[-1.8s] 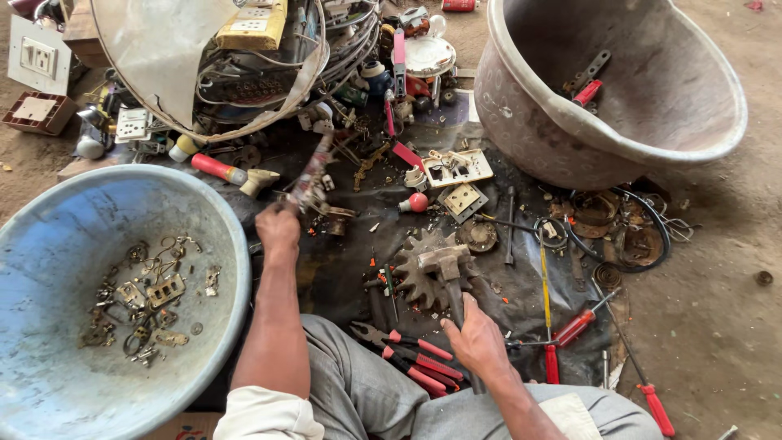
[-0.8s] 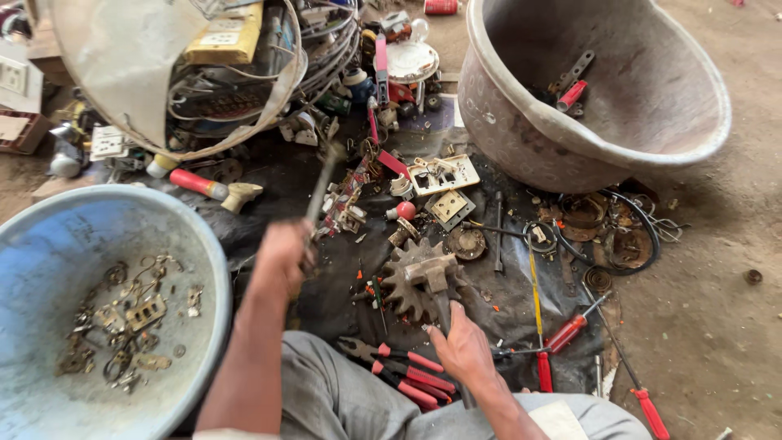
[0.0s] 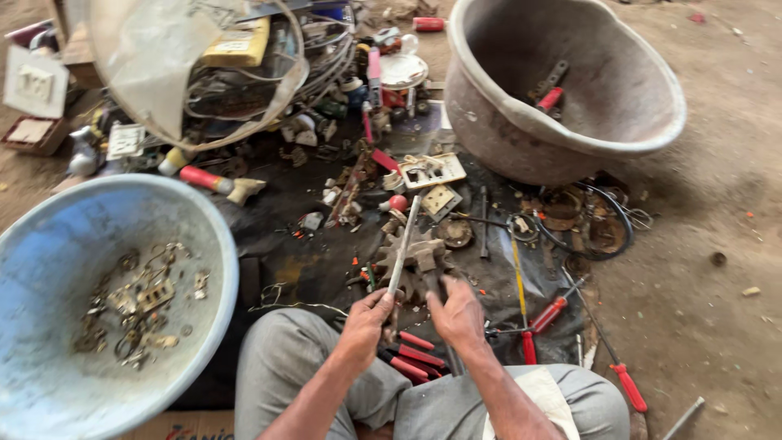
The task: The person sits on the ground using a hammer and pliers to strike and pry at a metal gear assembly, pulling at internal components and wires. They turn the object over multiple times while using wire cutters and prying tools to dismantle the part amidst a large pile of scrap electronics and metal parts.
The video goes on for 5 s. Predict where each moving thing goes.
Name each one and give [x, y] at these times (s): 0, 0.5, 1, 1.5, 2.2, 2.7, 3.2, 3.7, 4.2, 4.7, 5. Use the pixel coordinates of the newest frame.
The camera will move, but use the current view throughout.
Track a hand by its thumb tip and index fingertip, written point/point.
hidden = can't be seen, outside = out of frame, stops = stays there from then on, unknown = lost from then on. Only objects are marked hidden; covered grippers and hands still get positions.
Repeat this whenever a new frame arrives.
metal hammer: [430, 274] [430, 280] [430, 280] [430, 280] [430, 280] [430, 280] [439, 276] [428, 256] [427, 256] [427, 259] [463, 264]
grey metal tube: [401, 254] [477, 254] [472, 253] [470, 262] [433, 269] [411, 277] [390, 272] [388, 270] [387, 271] [390, 267] [396, 262]
left hand: [389, 294]/[401, 297] [404, 300]/[405, 294] [390, 291]/[391, 292] [397, 293]/[398, 292] [414, 305]/[428, 304] [409, 301]/[421, 307] [376, 319]/[371, 312] [358, 299]/[358, 303] [362, 296]/[363, 299] [369, 292]/[367, 290] [377, 295]/[371, 290]
right hand: [429, 291]/[445, 271] [477, 259]/[480, 253] [473, 263]/[476, 262] [470, 271]/[474, 269] [432, 281]/[432, 270] [418, 283]/[423, 272] [445, 299]/[444, 309] [438, 277]/[451, 277] [441, 278]/[449, 278] [436, 288]/[447, 291] [449, 296]/[451, 294]

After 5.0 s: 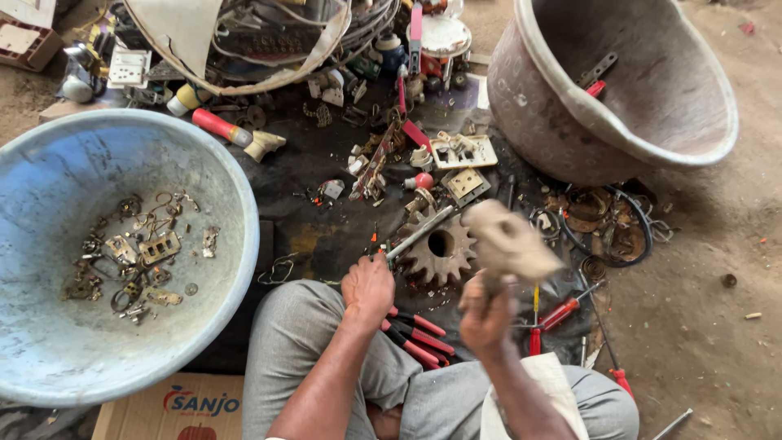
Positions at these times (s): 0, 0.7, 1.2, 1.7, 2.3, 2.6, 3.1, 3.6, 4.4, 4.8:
metal hammer: [505, 254] [453, 243] [462, 241] [453, 239] [436, 251] [471, 228] [491, 227] [476, 234] stops
grey metal tube: [409, 240] [403, 242] [399, 245] [397, 242] [397, 245] [405, 240] [375, 210] [386, 209] [387, 216] [397, 211]
left hand: [386, 271]/[380, 265] [374, 267]/[374, 262] [363, 264]/[362, 268] [369, 261]/[368, 263] [373, 265]/[375, 265] [372, 266]/[373, 269] [352, 239]/[346, 244] [384, 241]/[376, 242] [385, 245]/[381, 240] [390, 242]/[384, 229]
right hand: [472, 282]/[471, 281] [450, 273]/[457, 277] [461, 266]/[469, 269] [450, 266]/[460, 263] [443, 279]/[452, 272] [466, 262]/[476, 261] [480, 254]/[475, 270] [468, 257]/[460, 270] [465, 254]/[458, 269] [453, 261]/[458, 271]

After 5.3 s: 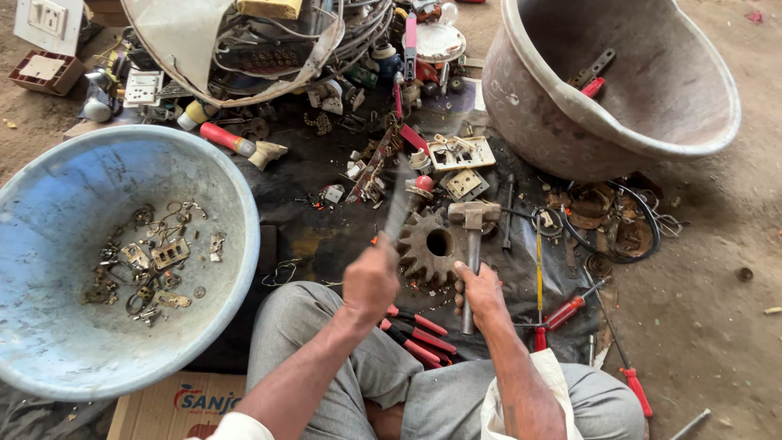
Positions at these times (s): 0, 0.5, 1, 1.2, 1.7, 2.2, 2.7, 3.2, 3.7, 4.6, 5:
grey metal tube: [396, 214] [405, 230] [403, 233] [416, 233] [402, 217] [408, 210] [419, 238] [389, 245] [360, 243] [400, 233] [408, 231]
left hand: [392, 256]/[386, 236] [404, 264]/[403, 247] [405, 263]/[405, 252] [411, 273]/[416, 262] [400, 269]/[408, 250] [413, 275]/[424, 254] [418, 283]/[433, 266] [404, 242]/[393, 233] [429, 231]/[426, 211] [359, 256]/[359, 256] [372, 253]/[370, 255]
right hand: [458, 264]/[461, 275] [455, 263]/[459, 273] [457, 263]/[460, 273] [457, 263]/[458, 272] [456, 262]/[459, 272] [458, 262]/[460, 273] [456, 261]/[457, 271] [456, 261]/[459, 270] [455, 260]/[457, 269] [460, 270]/[470, 264] [457, 272]/[471, 263]

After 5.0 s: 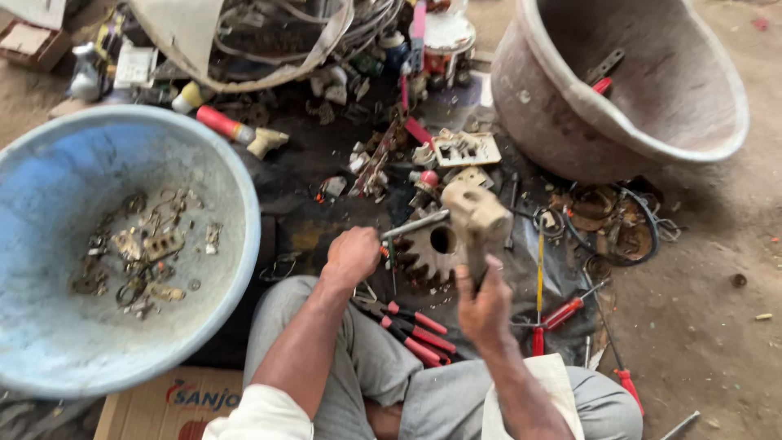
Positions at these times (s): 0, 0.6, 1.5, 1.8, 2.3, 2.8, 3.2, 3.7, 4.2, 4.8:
metal hammer: [474, 232] [432, 244] [466, 225] [461, 231] [456, 231] [455, 231] [446, 235] [452, 230] [464, 225] [466, 220]
left hand: [372, 250]/[369, 251] [373, 252]/[373, 252] [362, 251]/[362, 249] [361, 254]/[360, 251] [369, 237]/[368, 239] [370, 243]/[371, 243] [374, 239]/[375, 240] [384, 239]/[383, 240] [368, 237]/[367, 238] [367, 239]/[367, 241]
right hand: [459, 272]/[472, 263] [435, 274]/[451, 266] [461, 261]/[471, 255] [461, 257]/[473, 247] [460, 263]/[466, 257] [456, 263]/[464, 257] [451, 264]/[459, 254] [450, 266]/[461, 253] [462, 258]/[473, 247] [464, 258]/[473, 247]

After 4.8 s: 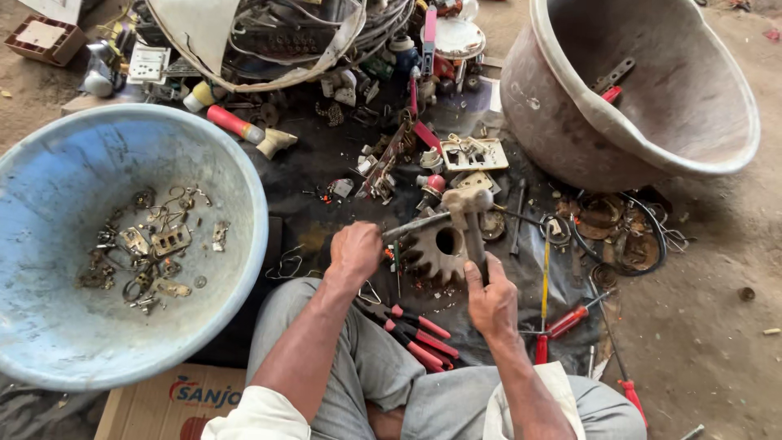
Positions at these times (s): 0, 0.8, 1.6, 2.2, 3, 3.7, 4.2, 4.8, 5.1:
metal hammer: [472, 226] [495, 245] [487, 260] stops
grey metal tube: [409, 227] [407, 211] [425, 194] [425, 214] [427, 211] [426, 205] [428, 206] [433, 205] [445, 220]
left hand: [372, 242]/[372, 244] [377, 226]/[380, 217] [412, 229]/[417, 219] [416, 259]/[425, 245] [430, 266]/[436, 254] [435, 268]/[437, 259] [431, 267]/[436, 258] [426, 266]/[435, 251] [425, 267]/[434, 250]
right hand: [469, 264]/[478, 254] [490, 271]/[482, 280] [481, 283]/[471, 293] [479, 283]/[470, 292] [481, 281]/[471, 290] [481, 281]/[470, 291] [479, 280]/[471, 290] [474, 274]/[466, 285] [475, 272]/[468, 284]

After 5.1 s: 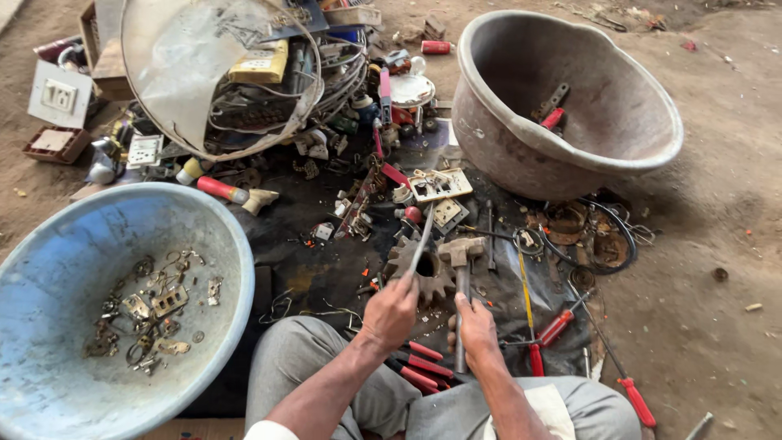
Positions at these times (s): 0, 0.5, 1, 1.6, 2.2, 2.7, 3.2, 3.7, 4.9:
metal hammer: [462, 276] [462, 279] [438, 302] stops
grey metal tube: [420, 248] [421, 243] [455, 251] [522, 188] [513, 238] [517, 264] [605, 80] hidden hidden
square beige socket: [446, 214] [446, 214] [446, 214] [446, 214] [446, 214] [446, 214] [446, 214] [428, 201] [390, 262]
left hand: [409, 295]/[414, 277] [382, 261]/[385, 257] [397, 265]/[408, 273] [370, 237]/[367, 241] [374, 240]/[368, 241] [377, 243]/[370, 243] [379, 244]/[372, 243] [382, 241]/[381, 242] [376, 251]/[387, 252]
right hand: [461, 294]/[456, 307] [453, 302]/[454, 312] [447, 294]/[454, 280] [485, 194]/[488, 196] [497, 226]/[497, 226] [514, 247]/[512, 248] [477, 192]/[481, 192] [434, 198]/[436, 192] [392, 271]/[398, 254]

